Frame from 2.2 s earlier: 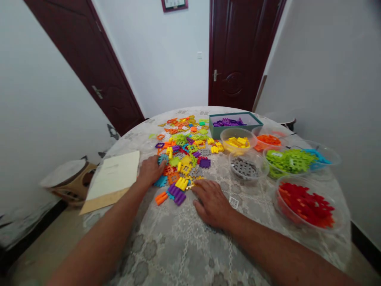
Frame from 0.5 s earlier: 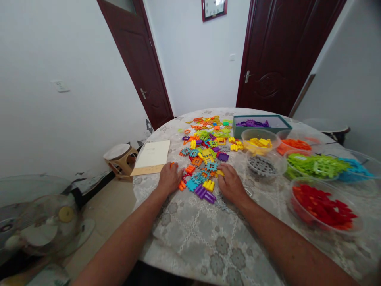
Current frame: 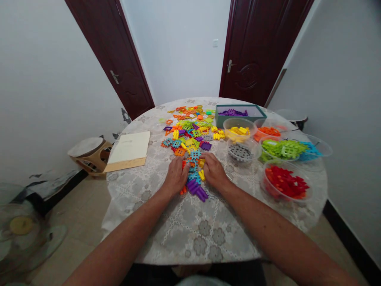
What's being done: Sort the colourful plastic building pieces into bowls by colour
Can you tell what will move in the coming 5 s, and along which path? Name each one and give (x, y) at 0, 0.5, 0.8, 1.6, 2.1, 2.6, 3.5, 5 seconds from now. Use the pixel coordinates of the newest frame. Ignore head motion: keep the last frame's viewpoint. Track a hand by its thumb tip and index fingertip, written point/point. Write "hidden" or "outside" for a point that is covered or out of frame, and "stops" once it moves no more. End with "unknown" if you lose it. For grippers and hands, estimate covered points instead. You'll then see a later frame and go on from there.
grey square frame piece: hidden hidden hidden hidden hidden hidden (219, 179) (238, 147)
grey gear piece: (213, 193) (213, 193) (213, 193) (213, 193) (201, 183) hidden hidden hidden
left hand: (188, 165)/(187, 158) (203, 198)/(195, 168) (207, 196)/(198, 170) (196, 183)/(194, 168) (181, 175)/(181, 164) (167, 166)/(169, 159) (186, 199)/(192, 173) (188, 180)/(188, 169)
right hand: (207, 165)/(198, 158) (220, 155)/(211, 149) (221, 158)/(211, 154) (230, 181)/(227, 178) (223, 182)/(224, 184) (201, 129)/(202, 122) (220, 185)/(221, 185) (242, 150)/(239, 144)

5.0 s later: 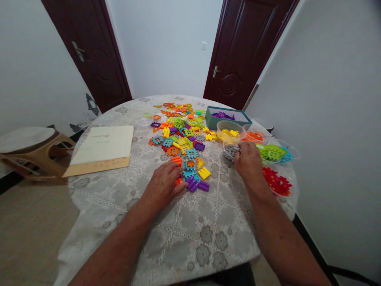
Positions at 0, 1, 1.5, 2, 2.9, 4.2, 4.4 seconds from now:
purple ridged pieces: (197, 185) (195, 182) (193, 179) (196, 177) (191, 175) (216, 114) hidden
left hand: (187, 184)/(185, 172) (188, 189)/(189, 180) (190, 186)/(190, 181) (188, 188)/(196, 174) (187, 187)/(193, 179) (165, 162)/(166, 160) (164, 163)/(165, 161)
right hand: (240, 152)/(236, 146) (203, 188)/(202, 183) (191, 185)/(192, 178) (186, 183)/(189, 183) (185, 182)/(186, 176) (222, 116)/(222, 112) (211, 137)/(207, 134)

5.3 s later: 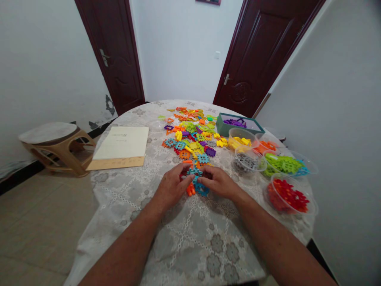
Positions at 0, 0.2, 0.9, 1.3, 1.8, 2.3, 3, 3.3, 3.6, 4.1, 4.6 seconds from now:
bunch of blue gear pieces: (197, 180) (194, 179) (194, 175) (193, 177) (189, 174) (189, 169) (184, 172) (184, 173) (185, 173) (189, 178) (196, 176)
left hand: (191, 176)/(192, 170) (187, 170)/(187, 171) (188, 176)/(190, 165) (192, 177)/(192, 167) (187, 172)/(186, 163) (188, 171)/(187, 162) (187, 173)/(186, 162) (185, 174)/(185, 163) (184, 179)/(186, 163) (192, 182)/(193, 166) (197, 181)/(194, 159)
right hand: (199, 179)/(198, 178) (201, 187)/(197, 180) (202, 168)/(202, 171) (201, 174)/(199, 172) (205, 186)/(203, 181) (208, 168)/(208, 169) (207, 185)/(203, 178) (204, 195)/(204, 186) (209, 177)/(208, 180) (198, 173)/(196, 174) (194, 179)/(191, 171)

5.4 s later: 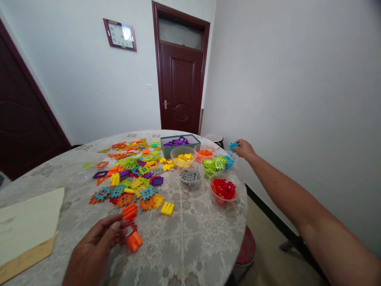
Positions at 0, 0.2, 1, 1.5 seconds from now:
bunch of blue gear pieces: (234, 146) (229, 153) (226, 160) (226, 160)
right hand: (233, 149)/(234, 145) (231, 154)/(231, 150) (232, 153)/(228, 151) (179, 208)/(172, 203)

